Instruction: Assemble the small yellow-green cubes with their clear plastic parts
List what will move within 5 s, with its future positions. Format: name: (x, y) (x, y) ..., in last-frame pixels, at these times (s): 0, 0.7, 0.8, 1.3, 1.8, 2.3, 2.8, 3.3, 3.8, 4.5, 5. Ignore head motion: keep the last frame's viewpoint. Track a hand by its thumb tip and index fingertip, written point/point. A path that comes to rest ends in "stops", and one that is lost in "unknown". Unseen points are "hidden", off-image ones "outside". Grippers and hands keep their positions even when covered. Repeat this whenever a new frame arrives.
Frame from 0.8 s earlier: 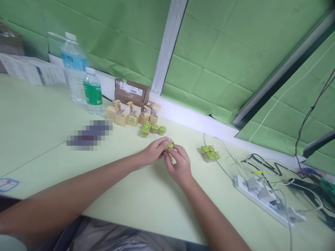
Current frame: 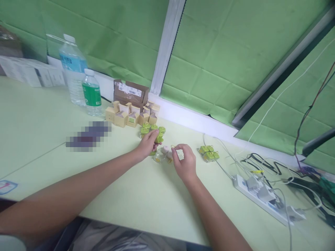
small yellow-green cube: (157, 141) (163, 140) (165, 141) (167, 145) (169, 143) stops
left hand: (160, 129)/(159, 136) (170, 143)/(165, 137) (170, 145)/(164, 138) (173, 149)/(173, 142) (173, 147)/(174, 141) (170, 142)/(172, 146) (170, 141)/(174, 146) (173, 146)/(176, 145) (170, 142)/(173, 142) stops

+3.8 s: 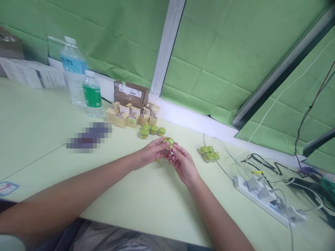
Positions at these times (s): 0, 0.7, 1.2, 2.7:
small yellow-green cube: (169, 143) (170, 144) (170, 144) (167, 152)
left hand: (171, 143)/(174, 143) (171, 143)/(177, 146) (171, 142)/(175, 144) (167, 157)/(176, 148)
right hand: (174, 149)/(173, 146) (174, 149)/(172, 150) (175, 148)/(175, 150) (173, 154)/(170, 152)

